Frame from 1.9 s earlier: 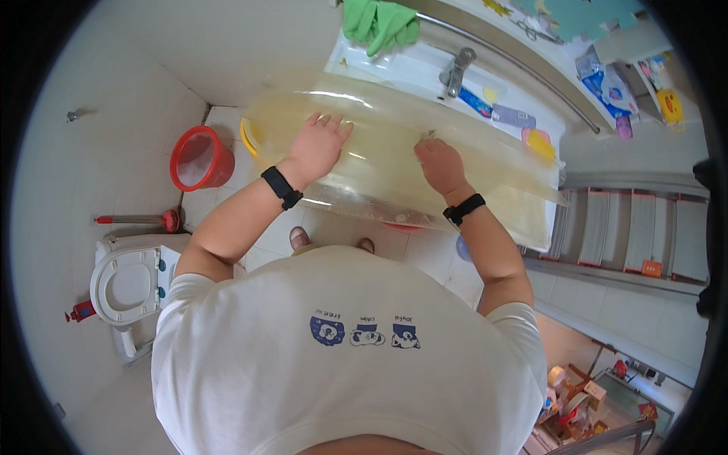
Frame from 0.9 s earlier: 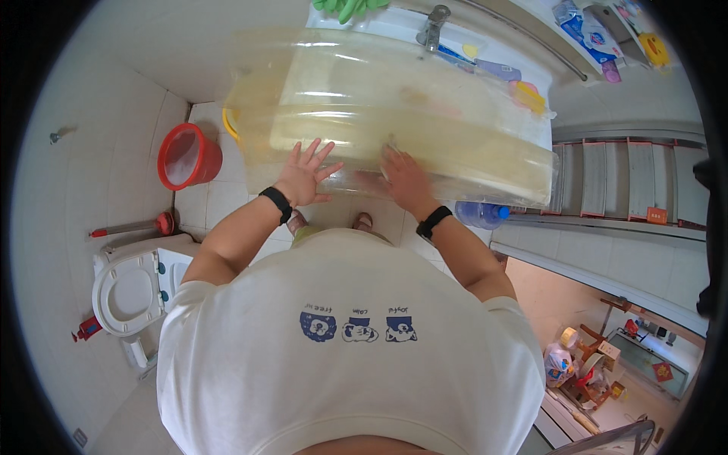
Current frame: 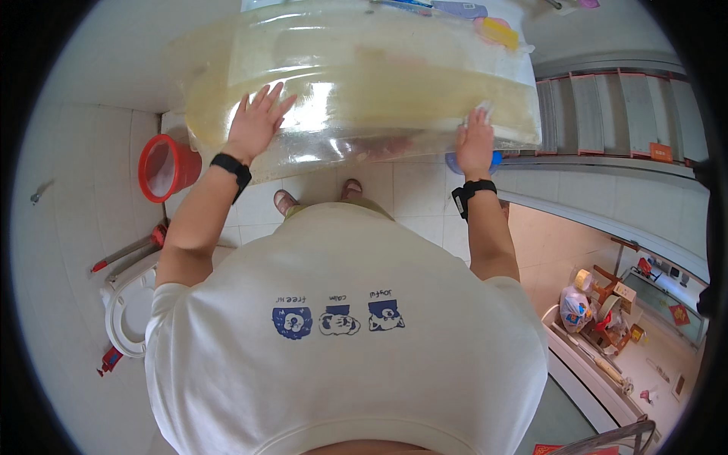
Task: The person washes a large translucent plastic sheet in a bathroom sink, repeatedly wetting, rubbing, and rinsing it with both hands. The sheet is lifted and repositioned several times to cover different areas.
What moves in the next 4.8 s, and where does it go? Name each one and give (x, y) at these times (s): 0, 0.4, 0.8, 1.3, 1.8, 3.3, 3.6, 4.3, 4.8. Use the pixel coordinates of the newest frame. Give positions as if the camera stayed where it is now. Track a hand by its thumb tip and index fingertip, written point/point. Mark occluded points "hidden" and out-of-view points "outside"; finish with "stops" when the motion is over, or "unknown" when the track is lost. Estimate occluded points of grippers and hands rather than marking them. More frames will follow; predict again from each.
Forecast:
large translucent yellowish plastic sheet: (358, 91) (353, 89) (331, 89) (304, 86) (279, 92) (250, 93) (255, 94) (268, 81) (286, 77)
small white wipe: (483, 110) (471, 111) (350, 77) (212, 127) (209, 71) (189, 50) (197, 68) (211, 134) (219, 84)
left hand: (279, 117)/(292, 94) (271, 96)/(278, 64) (213, 150)/(197, 151) (233, 165)/(236, 169) (248, 168)/(244, 172) (245, 157)/(238, 154) (246, 151)/(241, 151) (241, 147)/(241, 150) (236, 152)/(236, 151)
right hand: (463, 127)/(479, 112) (436, 123)/(458, 107) (320, 119)/(338, 85) (237, 151)/(220, 129) (232, 90)/(220, 76) (195, 55)/(200, 49) (203, 62)/(204, 65) (240, 135)/(229, 130) (245, 95)/(237, 87)

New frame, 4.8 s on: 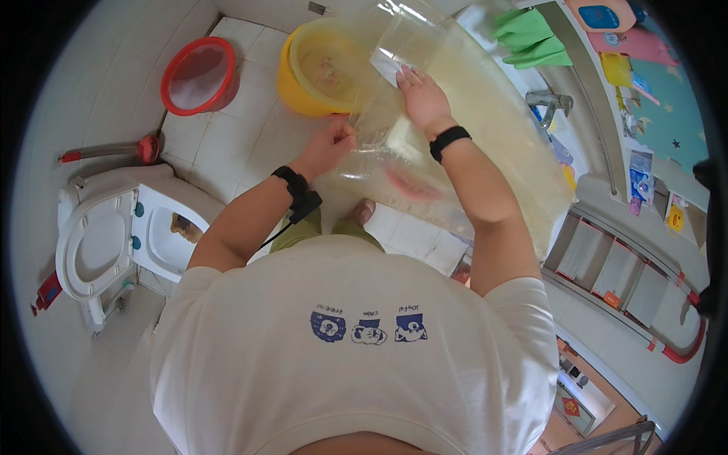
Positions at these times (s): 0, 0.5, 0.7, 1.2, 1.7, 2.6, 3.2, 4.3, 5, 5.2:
large translucent yellowish plastic sheet: (455, 125) (464, 128) (461, 136) (478, 171) (490, 172) (501, 183) (519, 203) (520, 271) (375, 416) (353, 449)
small white wipe: (389, 66) (397, 72) (418, 118) (504, 197) (538, 231) (547, 236) (547, 236) hidden hidden hidden
left hand: (352, 141)/(351, 140) (351, 138)/(348, 137) (346, 136)/(343, 135) (365, 145)/(374, 114) (430, 215)/(460, 190) (515, 133)/(521, 117) (553, 166)/(553, 159) (558, 399)/(561, 377) outside outside
right hand: (402, 99)/(396, 82) (411, 100)/(404, 84) (436, 150)/(431, 129) (496, 220)/(502, 205) (529, 235)/(533, 229) (517, 253)/(522, 254) (508, 231)/(503, 223) (639, 202)/(649, 166) (609, 239)/(589, 176) (365, 451)/(323, 448)

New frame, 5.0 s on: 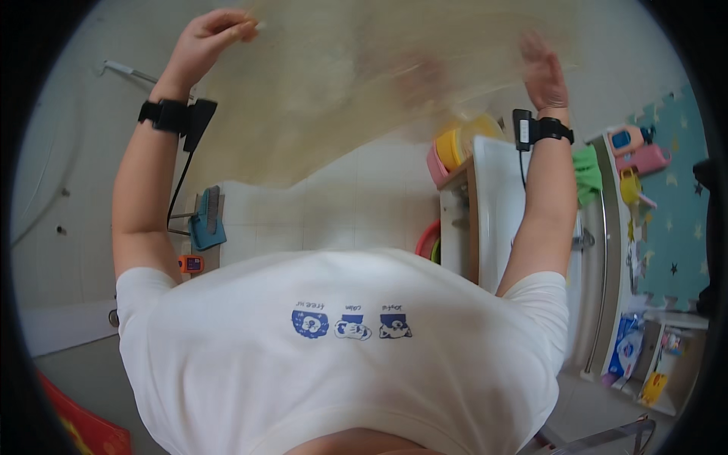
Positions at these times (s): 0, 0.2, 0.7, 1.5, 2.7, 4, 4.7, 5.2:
large translucent yellowish plastic sheet: (358, 74) (284, 72) (231, 95) (225, 138) (175, 162) (365, 175) (346, 201) (291, 222)
left hand: (249, 27)/(256, 26) (161, 84)/(165, 81) (141, 139)/(144, 137) (165, 164)/(165, 163) (143, 169)/(146, 133) (303, 135)/(299, 130) (275, 156)/(271, 159) (268, 167)/(266, 162)
right hand: (551, 56)/(538, 38) (458, 5)/(443, 2) (363, 30)/(377, 18) (276, 59)/(276, 63) (163, 98)/(162, 93) (443, 116)/(440, 107) (478, 113)/(475, 103) (304, 176)/(304, 176)

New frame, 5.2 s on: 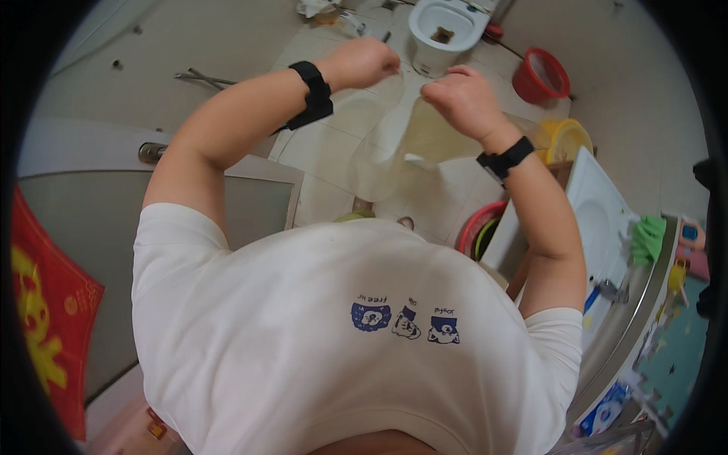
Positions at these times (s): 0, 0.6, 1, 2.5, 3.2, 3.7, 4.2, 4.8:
large translucent yellowish plastic sheet: (398, 136) (320, 116) (310, 111) (316, 34) (565, 97) (615, 355) (573, 267) (578, 247)
left hand: (395, 74)/(392, 69) (320, 69)/(318, 69) (287, 82)/(295, 66) (269, 60)/(216, 49) outside (704, 279)/(702, 284) (536, 279)/(538, 284) (519, 268)/(523, 275)
right hand: (433, 99)/(435, 99) (322, 89)/(323, 87) (307, 84)/(308, 84) outside unknown

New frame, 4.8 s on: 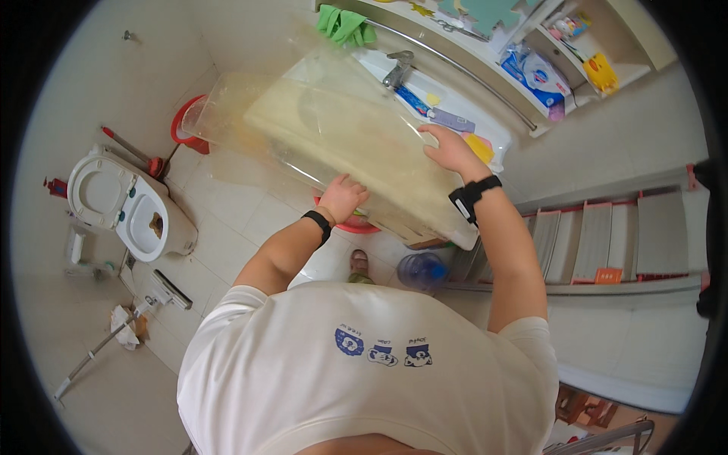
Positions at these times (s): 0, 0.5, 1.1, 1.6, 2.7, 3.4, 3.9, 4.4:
large translucent yellowish plastic sheet: (336, 131) (331, 138) (335, 137) (332, 140) (346, 136) (351, 135) (350, 134) (336, 124)
small white wipe: (482, 214) (482, 214) (482, 214) (482, 214) (482, 214) (479, 219) (477, 222) (413, 121)
left hand: (358, 199)/(366, 193) (358, 201)/(369, 195) (355, 202)/(370, 190) (356, 198)/(373, 183) (351, 183)/(366, 170) (352, 185)/(367, 170) (353, 183)/(369, 170) (358, 186)/(370, 173)
right hand: (425, 150)/(419, 130) (385, 80)/(384, 62) (383, 155)/(378, 126) (385, 116)/(376, 100) (414, 212)/(413, 196) (454, 200)/(459, 194) (472, 224)/(483, 223) (408, 126)/(411, 119)

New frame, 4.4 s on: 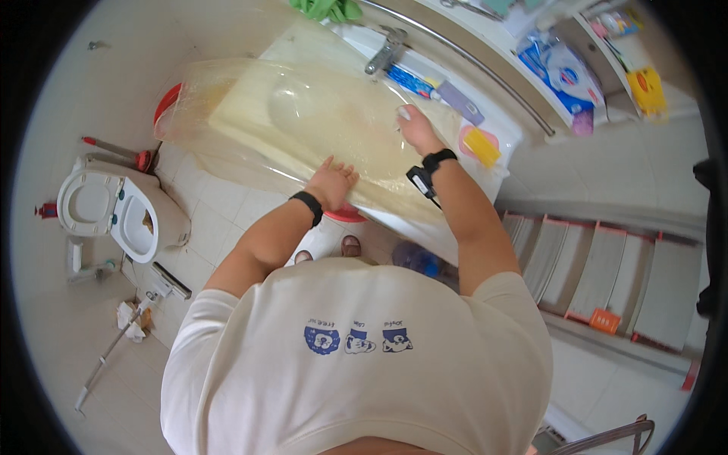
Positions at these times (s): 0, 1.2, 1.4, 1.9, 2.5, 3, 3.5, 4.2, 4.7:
large translucent yellowish plastic sheet: (313, 119) (312, 137) (308, 137) (305, 141) (310, 139) (320, 131) (323, 134) (332, 124) (331, 132)
small white wipe: (404, 113) (356, 100) (358, 91) (366, 81) (381, 140) (419, 185) (356, 179) (387, 188) (413, 170)
left hand: (339, 191)/(354, 173) (338, 198)/(356, 178) (342, 197)/(357, 178) (343, 201)/(358, 177) (338, 196)/(356, 175) (340, 194)/(354, 172) (340, 190)/(356, 168) (336, 206)/(359, 169) (331, 207)/(360, 172)
right hand: (398, 117)/(403, 108) (361, 103)/(363, 103) (358, 99)/(360, 92) (367, 108)/(355, 93) (391, 151)/(373, 137) (418, 203)/(415, 185) (353, 193)/(363, 186) (392, 204)/(390, 190) (419, 172)/(416, 170)

